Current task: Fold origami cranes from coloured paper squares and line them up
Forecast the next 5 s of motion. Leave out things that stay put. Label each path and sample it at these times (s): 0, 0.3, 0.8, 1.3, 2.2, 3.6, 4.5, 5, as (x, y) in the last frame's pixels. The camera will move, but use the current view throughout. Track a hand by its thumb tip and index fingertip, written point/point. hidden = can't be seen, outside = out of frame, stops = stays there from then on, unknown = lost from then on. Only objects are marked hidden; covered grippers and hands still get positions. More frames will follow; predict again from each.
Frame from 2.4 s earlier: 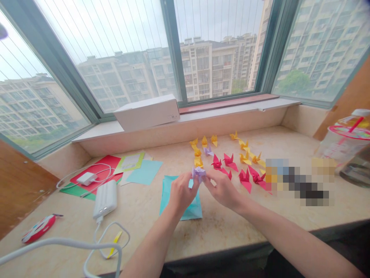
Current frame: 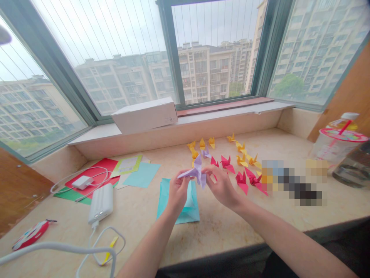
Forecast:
lavender origami paper: (197, 172) (197, 174) (196, 174) (197, 177) (192, 175) (197, 173) (194, 173) (187, 179)
left hand: (191, 174)/(193, 172) (193, 178)/(196, 172) (191, 186)/(198, 172) (196, 177)/(194, 170) (199, 181)/(197, 170) (194, 178)/(193, 168) (191, 176)/(190, 166) (188, 181)/(187, 175)
right hand: (206, 176)/(202, 173) (206, 173)/(201, 170) (203, 177)/(198, 167) (203, 180)/(196, 173) (202, 183)/(195, 181) (203, 175)/(200, 166) (204, 176)/(198, 166) (196, 186)/(189, 175)

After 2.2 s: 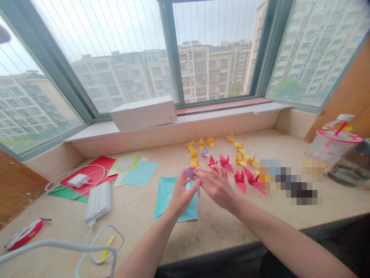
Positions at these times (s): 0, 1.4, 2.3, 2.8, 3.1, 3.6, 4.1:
lavender origami paper: (191, 174) (196, 172) (193, 172) (186, 178) (188, 186) (179, 187) (183, 194)
left hand: (198, 180)/(196, 169) (193, 177)/(192, 167) (190, 174)/(189, 165) (187, 180)/(186, 174) (187, 189)/(186, 183) (179, 188)/(174, 179) (185, 190)/(178, 176)
right hand: (202, 182)/(194, 179) (202, 174)/(199, 165) (203, 175)/(197, 165) (195, 185)/(188, 174) (198, 188)/(190, 181) (189, 205)/(183, 190) (192, 201)/(186, 196)

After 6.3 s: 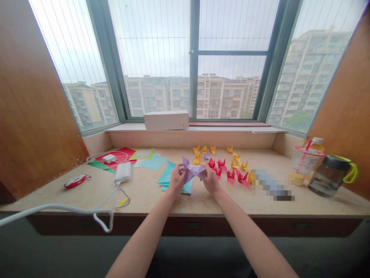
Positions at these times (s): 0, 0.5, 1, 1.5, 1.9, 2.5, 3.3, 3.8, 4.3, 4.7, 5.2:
lavender origami paper: (193, 170) (194, 169) (195, 170) (194, 172) (198, 176) (197, 176) (195, 179) (194, 179) (197, 176) (198, 172) (189, 165)
left hand: (191, 169)/(187, 167) (195, 173)/(189, 168) (195, 174)/(190, 168) (191, 171)/(190, 175) (194, 172)/(193, 175) (192, 170)/(192, 173) (191, 171)/(191, 174) (190, 170)/(190, 174) (191, 170)/(190, 174) (187, 167)/(184, 176) (178, 164)/(179, 173)
right hand: (200, 169)/(197, 168) (201, 167)/(199, 165) (202, 166)/(202, 162) (200, 171)/(201, 163) (206, 165)/(204, 168) (206, 164)/(205, 165) (200, 171)/(199, 172) (199, 172)/(198, 172) (206, 164)/(207, 164) (210, 161)/(206, 165) (200, 168)/(198, 169)

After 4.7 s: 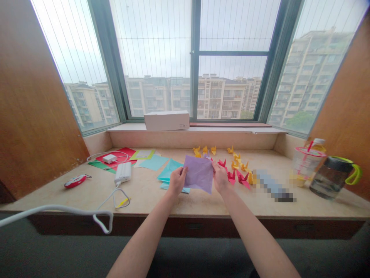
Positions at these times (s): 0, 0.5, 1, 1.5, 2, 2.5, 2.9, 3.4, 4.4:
lavender origami paper: (198, 173) (189, 166) (194, 165) (183, 172) (183, 173) (181, 169) (182, 178) (188, 177) (184, 170)
stack of turquoise paper squares: (172, 175) (172, 175) (172, 175) (172, 175) (186, 185) (174, 178) (178, 158) (189, 157) (193, 182)
left hand: (188, 167)/(184, 177) (179, 165)/(179, 173) (169, 169)/(170, 167) (175, 171)/(177, 167) (180, 177)/(182, 176) unknown
right hand: (210, 162)/(206, 165) (200, 169)/(198, 169) (203, 167)/(203, 162) (188, 177)/(189, 174) (188, 171)/(190, 168) (188, 166)/(188, 162) (191, 163)/(192, 163) (198, 160)/(199, 163) (196, 161)/(195, 168)

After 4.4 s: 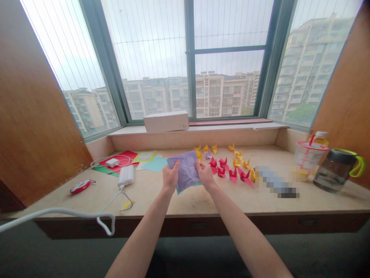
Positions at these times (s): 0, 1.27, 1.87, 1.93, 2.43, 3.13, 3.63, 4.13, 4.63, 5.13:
lavender origami paper: (186, 171) (186, 177) (192, 174) (192, 173) (191, 173) (179, 173) (177, 178) stops
stack of turquoise paper squares: (190, 185) (183, 161) (186, 157) (186, 156) (184, 171) (181, 189) (180, 191) stops
left hand: (180, 160)/(180, 163) (177, 163)/(172, 162) (184, 163)/(183, 172) (183, 163)/(182, 173) (179, 163)/(180, 174) (173, 170)/(169, 167) (191, 181)/(193, 177) (187, 178)/(191, 177) (186, 174)/(189, 175) (191, 160)/(194, 154)
right hand: (197, 161)/(197, 167) (194, 163)/(194, 157) (205, 160)/(204, 165) (207, 160)/(204, 166) (206, 158)/(201, 166) (205, 157)/(204, 164) (209, 152)/(209, 151) (208, 152)/(207, 151) (202, 154)/(201, 152) (203, 151)/(200, 151)

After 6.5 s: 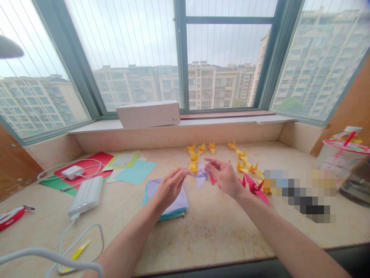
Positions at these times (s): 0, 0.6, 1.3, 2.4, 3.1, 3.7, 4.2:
small lavender origami crane: (200, 175) (196, 181) (191, 171) (193, 179) (198, 171) (197, 172) (189, 169)
left hand: (186, 177)/(193, 176) (195, 179)/(191, 179) (189, 170)/(188, 174) (193, 178)/(193, 174) (196, 174)/(194, 176) (197, 177)/(195, 180) (191, 170)/(189, 176)
right hand: (206, 165)/(203, 159) (200, 177)/(195, 173) (203, 177)/(198, 176) (196, 179)/(196, 179) (202, 171)/(200, 171) (203, 169)/(199, 170) (199, 176)/(197, 170)

